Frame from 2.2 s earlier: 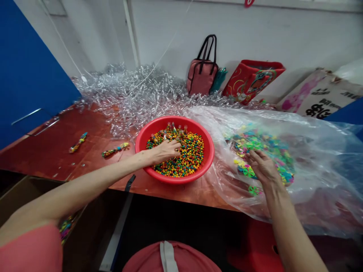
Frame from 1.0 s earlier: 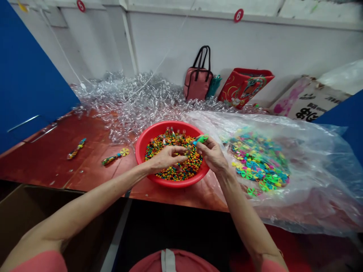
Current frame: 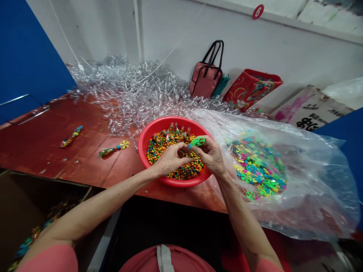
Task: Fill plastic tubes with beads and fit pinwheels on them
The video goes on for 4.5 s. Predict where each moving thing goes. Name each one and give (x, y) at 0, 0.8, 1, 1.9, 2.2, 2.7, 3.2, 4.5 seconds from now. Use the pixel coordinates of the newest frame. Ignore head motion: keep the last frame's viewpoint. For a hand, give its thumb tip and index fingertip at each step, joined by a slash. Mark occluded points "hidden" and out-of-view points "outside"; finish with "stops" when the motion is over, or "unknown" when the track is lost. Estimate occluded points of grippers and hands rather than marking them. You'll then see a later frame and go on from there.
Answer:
green pinwheel with blue cap: (197, 142) (207, 144) (208, 144) (201, 145) (202, 144) (214, 155) (236, 157) (213, 143)
clear bead-filled tube: (185, 151) (192, 155) (193, 157) (189, 158) (190, 156) (197, 161) (212, 158) (200, 163)
left hand: (194, 159)/(192, 155) (199, 153)/(198, 158) (198, 155)/(200, 161) (198, 161)/(199, 157) (198, 161)/(198, 157) (201, 172)/(202, 154) (198, 165)/(198, 151) (202, 162)/(205, 165)
right hand: (192, 148)/(194, 144) (200, 149)/(201, 143) (202, 148)/(202, 143) (195, 152)/(195, 143) (196, 150)/(196, 146) (205, 159)/(202, 154) (223, 156)/(221, 155) (205, 150)/(201, 150)

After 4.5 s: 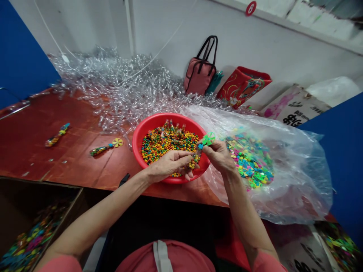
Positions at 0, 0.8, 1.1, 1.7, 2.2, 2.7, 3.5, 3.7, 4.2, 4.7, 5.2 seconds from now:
green pinwheel with blue cap: (208, 140) (195, 136) (134, 123) (183, 138) (181, 139) (117, 135) stops
clear bead-filled tube: (195, 159) (181, 152) (134, 152) (175, 161) (171, 159) (108, 144) stops
green pinwheel with pink cap: hidden hidden hidden hidden hidden hidden (236, 157) (235, 150) (212, 153) (224, 154) (224, 146)
clear bead-filled tube: hidden hidden hidden hidden hidden hidden (176, 133) (182, 135) (185, 147) (184, 154) (194, 149)
left hand: (198, 159)/(201, 161) (185, 155)/(184, 149) (140, 150)/(141, 145) (179, 166)/(182, 157) (175, 165)/(173, 156) (138, 140)/(136, 132) (180, 141)/(179, 140) (187, 139)/(182, 142) (187, 156)/(192, 146) (185, 157)/(183, 159) (199, 156)/(200, 153)
right hand: (200, 147)/(196, 147) (203, 146)/(198, 138) (212, 144)/(209, 142) (185, 150)/(180, 155) (193, 151)/(186, 149) (253, 153)/(249, 151) (241, 153)/(240, 153) (242, 150)/(241, 150) (215, 159)/(213, 156) (219, 159)/(219, 158) (216, 149)/(216, 147)

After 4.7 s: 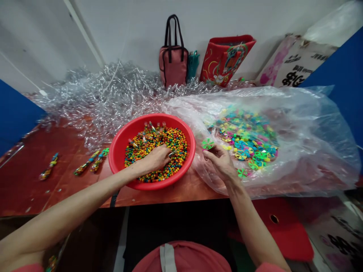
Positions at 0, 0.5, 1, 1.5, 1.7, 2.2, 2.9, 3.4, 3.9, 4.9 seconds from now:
green pinwheel with pink cap: (208, 144) (200, 137) (187, 142) (179, 143) (183, 146) (184, 146) (185, 150) (178, 150) (181, 148) (118, 157)
clear bead-filled tube: (170, 154) (175, 148) (174, 155) (166, 152) (169, 157) (169, 157) (170, 160) (164, 157) (166, 155) (107, 171)
left hand: (171, 157)/(170, 159) (177, 154)/(181, 150) (166, 165)/(175, 156) (165, 162)/(166, 158) (165, 165)/(168, 165) (165, 162)/(168, 162) (166, 163)/(169, 166) (165, 159)/(166, 158) (169, 157)/(171, 155) unknown
right hand: (202, 151)/(204, 149) (189, 144)/(192, 140) (168, 152)/(170, 149) (160, 153)/(161, 152) (161, 159)/(164, 159) (160, 160)/(167, 157) (159, 161)/(168, 159) (160, 158)/(172, 158) (172, 163)/(173, 153) (231, 142)/(232, 142)

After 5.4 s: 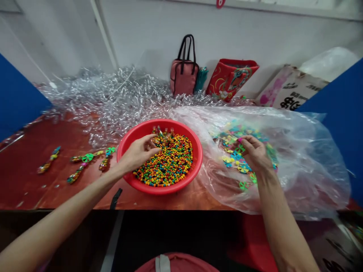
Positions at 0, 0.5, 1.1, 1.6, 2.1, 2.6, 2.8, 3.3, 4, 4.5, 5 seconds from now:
green pinwheel with pink cap: (240, 145) (202, 146) (187, 153) (184, 151) (187, 152) (187, 152) (184, 156) (187, 156) (191, 171) (100, 148) (90, 158)
clear bead-filled tube: hidden (170, 137) (174, 157) (176, 163) (178, 166) (178, 164) (177, 165) (178, 167) (165, 177) (78, 169) (66, 166)
left hand: (161, 149)/(159, 136) (175, 142)/(175, 139) (174, 164)/(178, 156) (176, 168)/(181, 163) (177, 171)/(181, 175) (177, 172)/(180, 174) (178, 174)/(173, 170) (178, 177)/(178, 171) (182, 183)/(183, 182) (98, 168)/(97, 163) (168, 140)/(167, 138)
right hand: (241, 140)/(240, 140) (196, 149)/(196, 148) (178, 157)/(176, 155) (176, 166)/(169, 142) (177, 164)/(175, 159) (175, 164)/(178, 163) (173, 167)/(176, 166) (176, 167)/(181, 166) (182, 184)/(185, 182) (234, 159)/(234, 160) (247, 151)/(246, 147)

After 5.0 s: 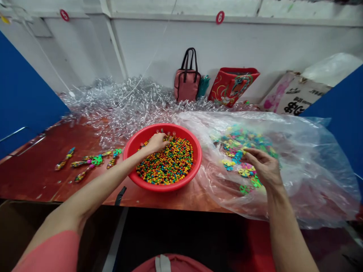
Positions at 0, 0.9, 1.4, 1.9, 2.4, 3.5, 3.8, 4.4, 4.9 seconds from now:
blue pinwheel with yellow cap: (239, 156) (193, 143) (188, 150) (189, 151) (184, 151) (166, 152) (174, 159) (129, 141) (98, 155)
clear bead-filled tube: (168, 138) (164, 161) (167, 170) (163, 163) (161, 163) (188, 167) (189, 176) (137, 158) (85, 164)
left hand: (170, 143)/(169, 141) (180, 165)/(184, 161) (182, 169)/(184, 172) (184, 168)/(178, 164) (180, 164)/(177, 164) (184, 173)/(179, 169) (185, 182)/(184, 189) (140, 160)/(139, 155) (138, 151)/(137, 146)
right hand: (245, 154)/(245, 151) (185, 151)/(182, 149) (178, 159)/(177, 159) (179, 158)/(178, 157) (175, 157)/(176, 159) (176, 161)/(176, 143) (179, 171)/(177, 144) (219, 170)/(217, 169) (246, 185)/(246, 187)

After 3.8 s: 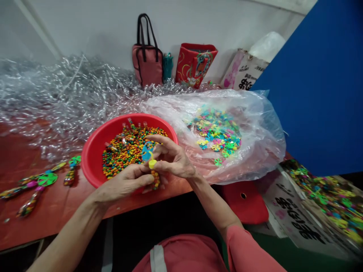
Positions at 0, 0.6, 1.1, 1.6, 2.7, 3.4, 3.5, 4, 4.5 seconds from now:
blue pinwheel with yellow cap: (149, 153) (86, 145) (43, 173) stops
clear bead-filled tube: (155, 179) (85, 169) outside stops
green pinwheel with pink cap: (218, 162) (218, 162) (218, 162) (215, 156) (189, 137) (144, 144) (141, 143) (143, 148) (145, 142)
clear bead-filled tube: hidden hidden hidden (131, 143) (144, 152) (146, 160) (142, 159) (144, 173) (148, 162)
left hand: (162, 176)/(163, 182) (103, 167)/(101, 160) (99, 155)/(98, 149) (134, 150)/(134, 143) (150, 159)/(153, 148) (152, 167)/(152, 160) (152, 165)/(150, 158) (149, 163)/(153, 170) (155, 164)/(156, 162)
right hand: (153, 166)/(146, 137) (195, 152)/(194, 151) (219, 159)/(219, 160) (219, 158)/(218, 154) (185, 143)/(182, 141) (148, 153)/(151, 152) (147, 152)/(150, 153) (144, 161)/(146, 157) (145, 154)/(147, 139)

